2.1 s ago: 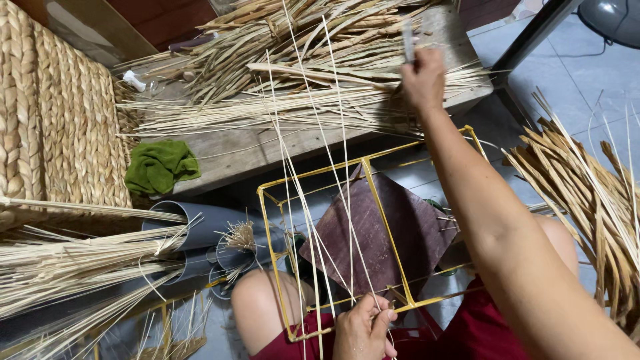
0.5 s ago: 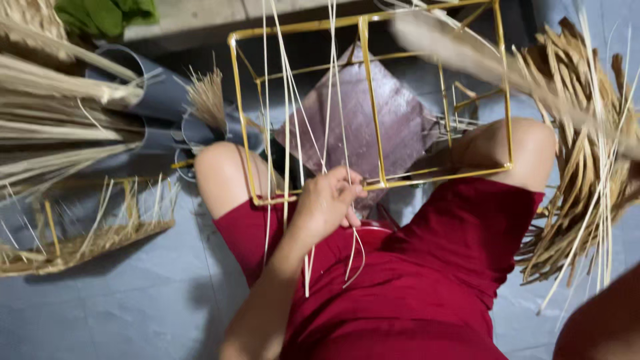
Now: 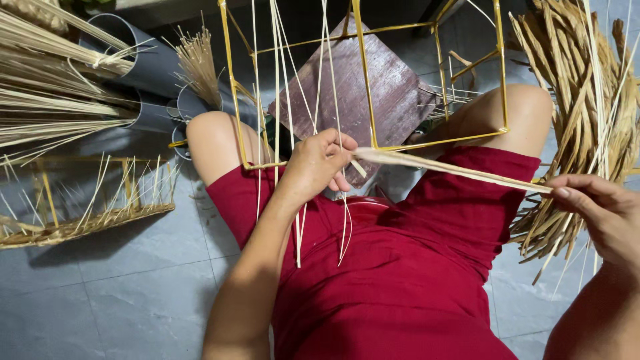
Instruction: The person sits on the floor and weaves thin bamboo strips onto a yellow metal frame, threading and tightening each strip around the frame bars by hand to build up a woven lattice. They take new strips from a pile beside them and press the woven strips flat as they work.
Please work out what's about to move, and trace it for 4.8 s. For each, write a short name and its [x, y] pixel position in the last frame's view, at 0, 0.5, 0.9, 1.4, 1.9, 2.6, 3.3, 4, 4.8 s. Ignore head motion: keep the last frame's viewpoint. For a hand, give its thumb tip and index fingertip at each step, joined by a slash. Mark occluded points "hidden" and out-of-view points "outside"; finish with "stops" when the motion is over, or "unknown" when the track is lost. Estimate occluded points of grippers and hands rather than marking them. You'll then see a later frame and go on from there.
flat tan weaving strip: [450, 169] [444, 158] [464, 145] [463, 145] [488, 140] [396, 56] [348, 58] [347, 115] [415, 187]
left hand: [349, 154]/[352, 149] [349, 150]/[352, 149] [347, 149]/[350, 149] [346, 151]/[349, 150] [353, 143]/[352, 145] [351, 140]/[351, 152] [352, 135]/[351, 142] [344, 139]/[347, 135] [354, 154]/[354, 144]
right hand: [565, 191]/[555, 183] [548, 168]/[542, 164] [423, 175]/[419, 162] [356, 143]/[362, 137] [397, 151]/[394, 138] [381, 134]/[391, 133] [355, 177]/[365, 141] [369, 180]/[368, 180] [375, 145]/[356, 147]

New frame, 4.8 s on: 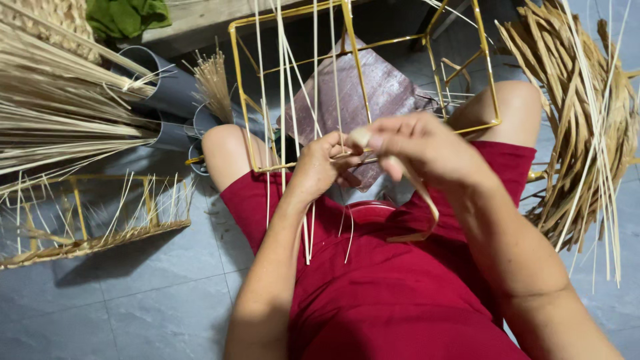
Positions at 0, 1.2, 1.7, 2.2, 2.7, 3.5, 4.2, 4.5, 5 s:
yellow metal frame: [362, 78] [349, 83] [351, 83] [351, 80] stops
flat tan weaving strip: [415, 182] [342, 55] [342, 48] [342, 53] [342, 53] [341, 53] [342, 62] [335, 51] [333, 56]
bunch of thin pale bamboo strips: [298, 115] [282, 88] [284, 89] [283, 89] [284, 89] [283, 87] [285, 99] [283, 91] [284, 87]
thin pale bamboo strip: hidden hidden hidden [594, 134] [598, 144] [598, 146] [537, 112] [433, 110] [441, 89]
left hand: [357, 156]/[357, 148] [346, 147]/[345, 151] [348, 147]/[345, 153] [347, 148]/[345, 153] [348, 147]/[345, 153] [348, 147]/[345, 153] [349, 141]/[347, 145] [349, 139]/[346, 145] [349, 136]/[347, 142]
right hand: [373, 142]/[357, 147] [596, 159]/[603, 165] [578, 171]/[583, 178] [587, 172]/[583, 170] [596, 157]/[596, 154] [557, 158]/[552, 164] [581, 84]/[574, 85] [445, 66]/[438, 56] [450, 66]/[439, 62]

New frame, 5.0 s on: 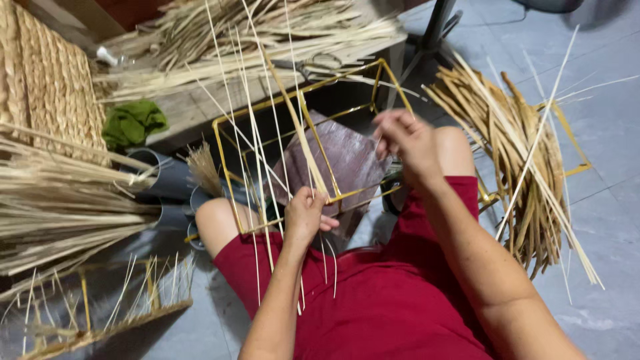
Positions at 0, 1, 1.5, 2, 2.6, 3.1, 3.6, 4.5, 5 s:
yellow metal frame: [320, 145] [323, 148] [327, 155] [330, 156] [329, 154] [328, 153] stops
flat tan weaving strip: [298, 130] [299, 150] [304, 158] [306, 158] [304, 157] [298, 153] [289, 149] [360, 203] [311, 152]
bunch of thin pale bamboo strips: [262, 160] [273, 184] [271, 190] [274, 191] [273, 189] stops
thin pale bamboo strip: [384, 140] [332, 155] [329, 176] [330, 184] [330, 195] [329, 191] [328, 190] [319, 188] [316, 186]
left hand: [323, 191]/[324, 197] [324, 195]/[324, 201] [325, 194]/[325, 198] [326, 194]/[326, 199] [325, 197]/[313, 192] [325, 198]/[333, 193] [329, 194]/[334, 202] [337, 209]/[329, 199] [334, 196]/[329, 192]
right hand: [385, 122]/[377, 121] [326, 140]/[324, 145] [320, 160]/[320, 164] [346, 237]/[340, 238] [349, 228]/[342, 236] [331, 225]/[327, 208] [331, 214]/[324, 217] [347, 175]/[343, 185] [377, 130]/[353, 136]

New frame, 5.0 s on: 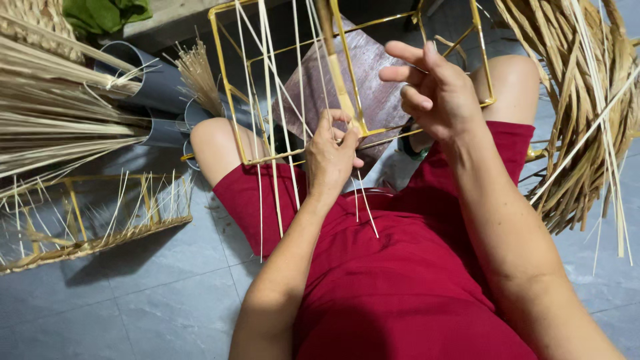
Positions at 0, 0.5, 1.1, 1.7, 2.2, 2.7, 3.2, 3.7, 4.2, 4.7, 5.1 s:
yellow metal frame: [352, 70] [348, 72] [305, 71] [258, 75] [242, 70] [251, 71] [313, 85] [325, 89] [328, 85] stops
flat tan weaving strip: [335, 70] [353, 153] [321, 162] [298, 173] [293, 172] [299, 173] [337, 166] [359, 155] [366, 153] stops
bunch of thin pale bamboo strips: [280, 110] [277, 111] [216, 90] [162, 100] [149, 83] [166, 92] [231, 127] [269, 137] [276, 132] [281, 125] [281, 125]
left hand: [355, 129]/[349, 124] [349, 130]/[350, 144] [297, 148]/[296, 140] [221, 166]/[212, 159] [212, 177]/[206, 173] [215, 186]/[214, 183] [268, 194]/[276, 195] [316, 185]/[318, 178] [292, 181]/[287, 174] [330, 170]/[328, 159] [320, 172]/[317, 157]
right hand: [428, 48]/[393, 53] [361, 164]/[353, 163] [335, 169]/[335, 181] [310, 182]/[313, 194] [305, 185]/[309, 199] [312, 185]/[313, 195] [358, 175]/[359, 188] [378, 161]/[378, 176] [387, 158]/[386, 173] stops

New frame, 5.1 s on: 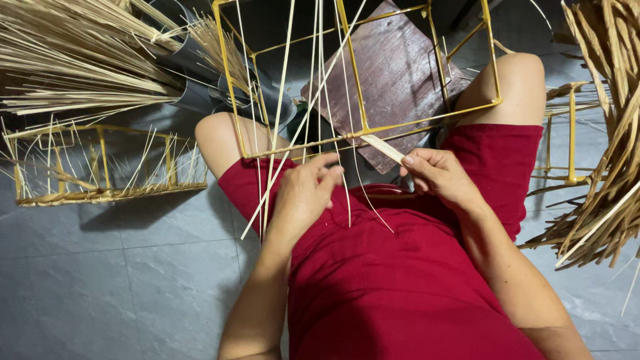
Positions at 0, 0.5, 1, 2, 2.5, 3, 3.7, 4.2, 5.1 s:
flat tan weaving strip: [385, 149] [401, 154] [431, 121] [373, 58] [353, 57] [353, 57] [490, 145] [490, 126] [423, 52]
left hand: [334, 162]/[333, 147] [354, 120]/[353, 113] [362, 129]/[353, 124] [358, 128]/[354, 126] [354, 124]/[349, 114] [355, 129]/[348, 120] [351, 129]/[349, 124] [353, 130]/[350, 125] [372, 136]/[374, 121]
right hand: [409, 159]/[404, 174] [419, 163]/[402, 171] [424, 84]/[390, 90] [393, 138]/[390, 130] [390, 131]/[384, 118] [378, 155]/[371, 155] [396, 167]/[393, 165] [398, 141]/[398, 137] [422, 117]/[419, 117]

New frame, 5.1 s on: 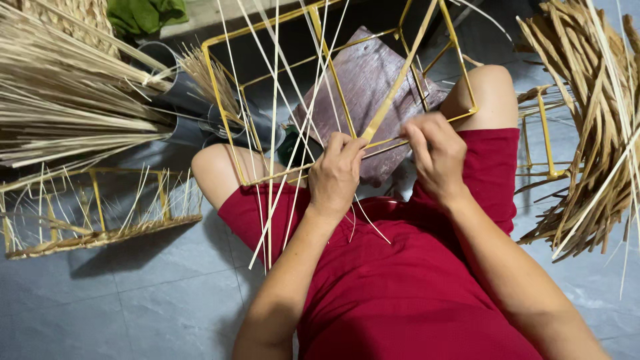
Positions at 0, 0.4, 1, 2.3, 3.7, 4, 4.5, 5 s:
yellow metal frame: [340, 90] [339, 90] [339, 91] [325, 87] [334, 95] [333, 97] [334, 96] [326, 86]
flat tan weaving strip: [402, 72] [385, 73] [373, 161] [345, 45] [346, 73] [345, 76] [347, 71] [337, 52]
bunch of thin pale bamboo strips: [292, 125] [294, 126] [294, 130] [274, 98] [283, 117] [282, 122] [284, 119] [276, 106]
thin pale bamboo strip: hidden hidden hidden [622, 127] [395, 83] [363, 110] [360, 107] [347, 94]
left hand: [364, 152]/[364, 138] [360, 154]/[362, 143] [360, 151]/[360, 142] [348, 143]/[347, 148] [356, 141]/[354, 139] [359, 142]/[352, 137] [357, 142]/[349, 122] [348, 144]/[340, 124]
right hand: [408, 130]/[405, 130] [369, 152]/[379, 110] [382, 170]/[381, 182] [591, 168]/[596, 178] [393, 88]/[391, 80] [364, 126]/[364, 117] [378, 172]/[374, 170] [364, 171]/[361, 174]

